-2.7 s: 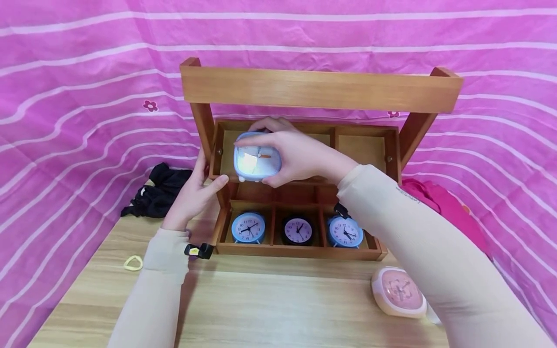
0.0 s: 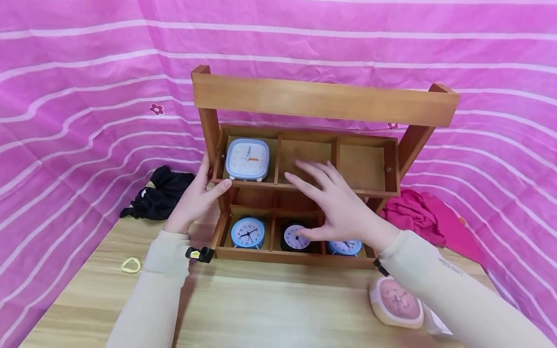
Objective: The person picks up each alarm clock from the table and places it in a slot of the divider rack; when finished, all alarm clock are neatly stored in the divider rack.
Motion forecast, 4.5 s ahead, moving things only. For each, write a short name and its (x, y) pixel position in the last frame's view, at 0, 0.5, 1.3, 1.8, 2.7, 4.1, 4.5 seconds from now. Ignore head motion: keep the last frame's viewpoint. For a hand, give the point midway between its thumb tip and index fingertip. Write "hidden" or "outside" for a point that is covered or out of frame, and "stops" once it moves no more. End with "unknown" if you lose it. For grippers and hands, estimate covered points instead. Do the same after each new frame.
peach rounded alarm clock: (397, 303) (397, 303) (393, 298) (393, 297) (396, 282) (359, 191) (339, 167)
right hand: (288, 206) (337, 246) (379, 304) (384, 303) (385, 290) (349, 197) (327, 171)

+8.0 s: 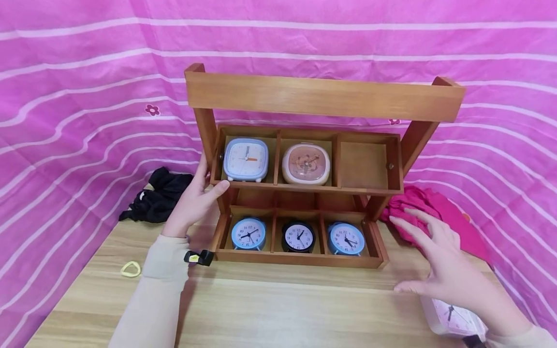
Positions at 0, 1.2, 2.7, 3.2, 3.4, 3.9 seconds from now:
white square alarm clock: (451, 312) (447, 307) (433, 227) (413, 197) (398, 184) (361, 164)
right hand: (390, 255) (433, 312) (427, 232) (410, 199) (392, 185) (357, 163)

